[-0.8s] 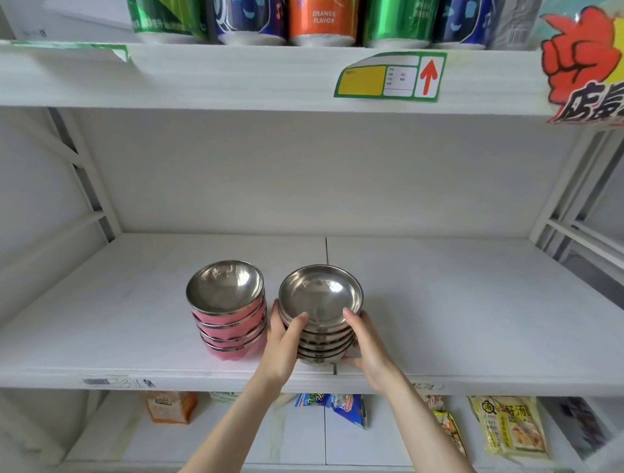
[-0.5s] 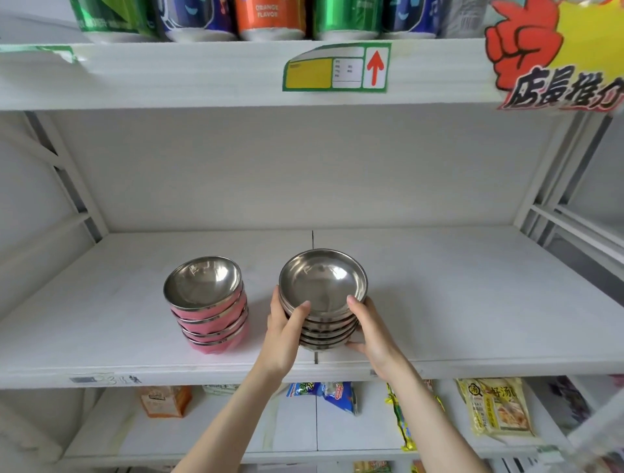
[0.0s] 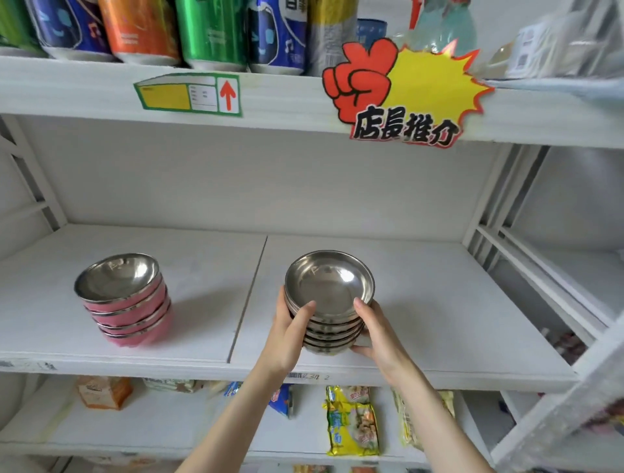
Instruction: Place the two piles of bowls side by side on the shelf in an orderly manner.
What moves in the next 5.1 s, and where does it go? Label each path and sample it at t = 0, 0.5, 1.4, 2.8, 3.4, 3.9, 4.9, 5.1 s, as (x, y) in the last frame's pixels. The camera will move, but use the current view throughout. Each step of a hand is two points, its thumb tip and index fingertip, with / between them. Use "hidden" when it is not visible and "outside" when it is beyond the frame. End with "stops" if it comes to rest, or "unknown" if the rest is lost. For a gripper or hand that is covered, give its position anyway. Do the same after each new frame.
stack of stainless steel bowls: (330, 299) (427, 305) (506, 309) (516, 306) stops
stack of pink steel-lined bowls: (125, 298) (125, 298) (125, 298) (125, 298) (125, 298) (125, 298) (137, 282) (164, 280)
left hand: (317, 301)/(311, 278) (449, 305)/(440, 280) (552, 304)/(544, 283) (398, 320)/(373, 284) (250, 293)/(238, 259) (107, 282)/(106, 253) (98, 263)/(130, 270) (128, 259)/(154, 270)
right hand: (352, 298)/(348, 295) (483, 305)/(457, 301) (575, 306)/(543, 302) (449, 318)/(469, 285) (295, 295)/(321, 263) (159, 290)/(196, 262) (155, 271)/(162, 274) (180, 267)/(187, 270)

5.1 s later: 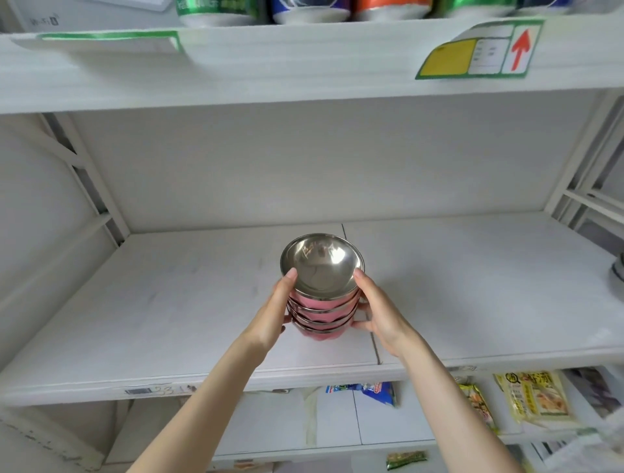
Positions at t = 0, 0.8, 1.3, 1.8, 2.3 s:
stack of pink steel-lined bowls: (323, 285) (510, 286) (622, 272) outside outside
left hand: (292, 267)/(298, 275) (492, 266)/(464, 267) (619, 251)/(578, 256) outside/(623, 254) outside/(606, 250)
right hand: (352, 270)/(335, 271) (554, 267)/(510, 269) outside/(611, 258) outside outside

